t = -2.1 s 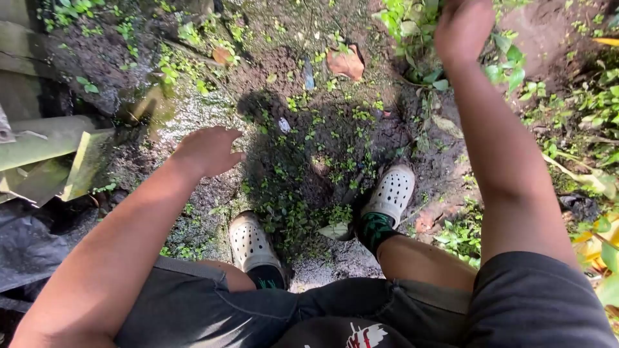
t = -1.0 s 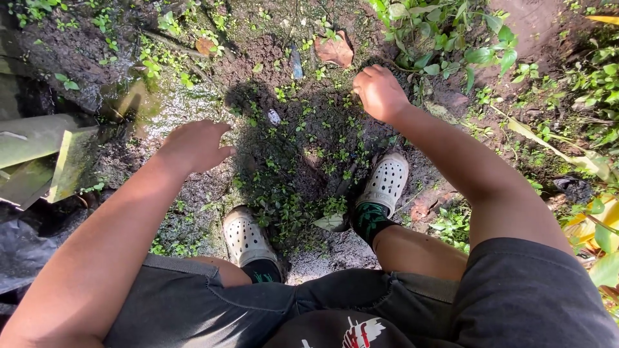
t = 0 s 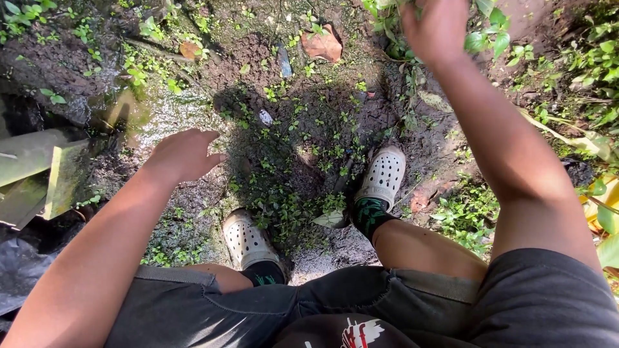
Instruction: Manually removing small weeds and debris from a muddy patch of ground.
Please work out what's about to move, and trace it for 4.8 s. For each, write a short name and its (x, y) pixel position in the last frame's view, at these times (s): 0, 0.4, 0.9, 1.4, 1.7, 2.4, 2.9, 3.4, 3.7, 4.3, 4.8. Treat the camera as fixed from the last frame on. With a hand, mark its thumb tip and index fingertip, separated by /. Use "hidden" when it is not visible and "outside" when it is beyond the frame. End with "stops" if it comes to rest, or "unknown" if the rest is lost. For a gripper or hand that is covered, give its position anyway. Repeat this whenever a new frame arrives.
small muddy weed clump: hidden (365, 87) (365, 85) (361, 86) (362, 82) (355, 93) (366, 96) (363, 92) (408, 28) outside hidden
left hand: (224, 155)/(216, 138) (224, 155)/(218, 137) (225, 157)/(219, 138) (225, 159)/(220, 140) (223, 160)/(219, 141) (225, 159)/(220, 139) (225, 160)/(220, 141) (226, 156)/(222, 137) (227, 154)/(219, 137) (143, 117)/(122, 110) outside

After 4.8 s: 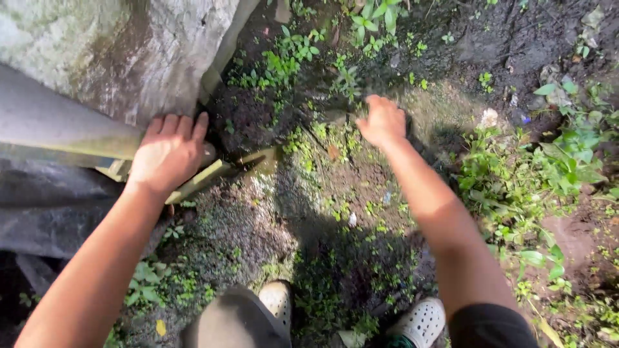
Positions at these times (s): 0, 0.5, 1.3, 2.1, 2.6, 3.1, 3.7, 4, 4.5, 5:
handful of small green weeds: (345, 81) (338, 80) (343, 85) (275, 67) (271, 97) (291, 62) (271, 78) (281, 82) (296, 54) (295, 66)
left hand: (203, 148)/(204, 120) (210, 140)/(203, 108) (212, 137)/(201, 108) (146, 93)/(140, 70) (168, 105)/(141, 71) (171, 114)/(144, 80) (164, 99)/(142, 70) (176, 107)/(139, 71) (174, 103)/(140, 68) (179, 106)/(141, 71)
right hand: (360, 121)/(369, 102) (337, 95)/(344, 91) (343, 98)/(357, 101) (278, 86)/(277, 77) (278, 108)/(269, 109) (308, 80)/(298, 70) (288, 92)/(277, 87) (285, 94)/(281, 95) (305, 74)/(296, 58) (288, 79)/(289, 69)

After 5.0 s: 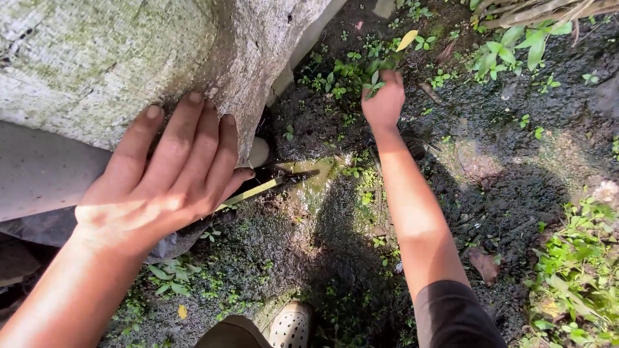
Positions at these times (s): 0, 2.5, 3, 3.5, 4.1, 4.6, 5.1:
handful of small green weeds: (380, 73) (560, 291) hidden hidden hidden hidden hidden
right hand: (368, 87)/(372, 74) (543, 305)/(572, 281) (516, 257)/(535, 232) (512, 266)/(517, 242) (488, 288)/(497, 276) outside outside

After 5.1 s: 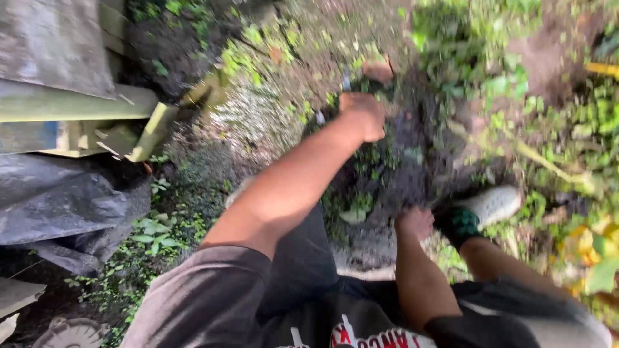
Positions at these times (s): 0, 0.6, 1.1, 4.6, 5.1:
left hand: (376, 133)/(364, 124) (377, 160)/(361, 147) (377, 158)/(361, 143) (295, 65)/(280, 68) (224, 35)/(198, 24)
right hand: (402, 213)/(412, 214) (392, 219)/(392, 225) (395, 224)/(408, 214) (308, 6)/outside outside

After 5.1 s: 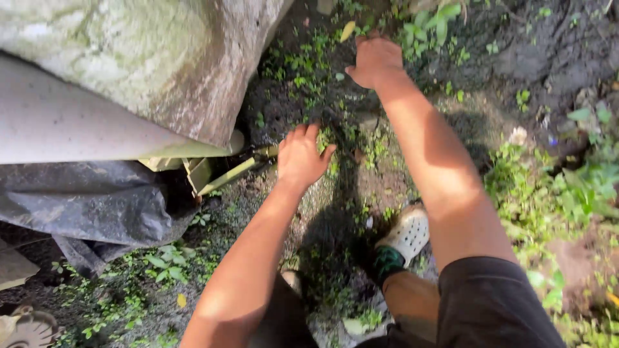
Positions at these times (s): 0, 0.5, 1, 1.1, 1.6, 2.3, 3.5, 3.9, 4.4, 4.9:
bunch of broad-leaved green weeds: hidden outside (322, 50) (323, 55) (382, 51) (414, 27) (425, 41) (438, 45) (397, 60) (390, 40)
left hand: (333, 147)/(315, 125) (315, 146)/(294, 123) (307, 157)/(289, 136) (305, 160)/(290, 140) (313, 158)/(298, 142) (347, 153)/(328, 134) (353, 155)/(337, 138) (351, 154)/(333, 138) (345, 154)/(328, 139) (342, 152)/(324, 133)
right hand: (346, 69)/(361, 41) (329, 24)/outside (316, 61)/(316, 33) (325, 65)/(329, 57) (390, 69)/(390, 71) (399, 30)/(409, 34) (413, 54)/(410, 52) (423, 51)/(430, 51) (397, 75)/(399, 72) (398, 51)/(406, 33)

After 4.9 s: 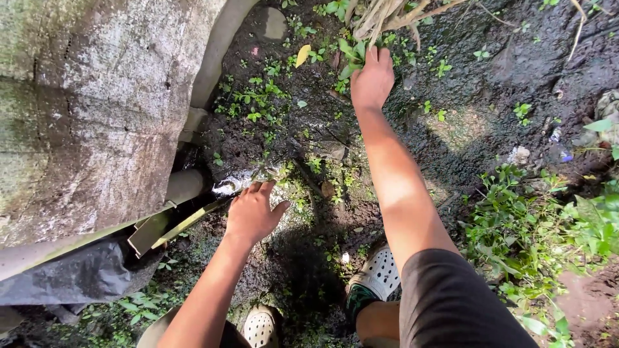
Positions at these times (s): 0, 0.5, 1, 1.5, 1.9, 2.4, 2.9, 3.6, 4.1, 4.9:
bunch of broad-leaved green weeds: (352, 60) (349, 103) (358, 43) (391, 60) (383, 47) (408, 55) (368, 126) (408, 111) (409, 29) (363, 59)
left hand: (290, 203)/(273, 180) (295, 204)/(279, 181) (289, 205)/(274, 183) (288, 205)/(274, 187) (295, 198)/(279, 178) (348, 128)/(336, 113) (349, 81)/(340, 68) (346, 88)/(348, 84) (334, 128)/(337, 133) (312, 164)/(315, 168)
right hand: (362, 71)/(368, 50) (368, 104)/(357, 104) (370, 54)/(379, 33) (385, 71)/(385, 68) (389, 61)/(380, 52) (400, 69)/(407, 60) (375, 132)/(374, 130) (408, 116)/(404, 113) (406, 41)/(412, 26) (363, 62)/(372, 51)

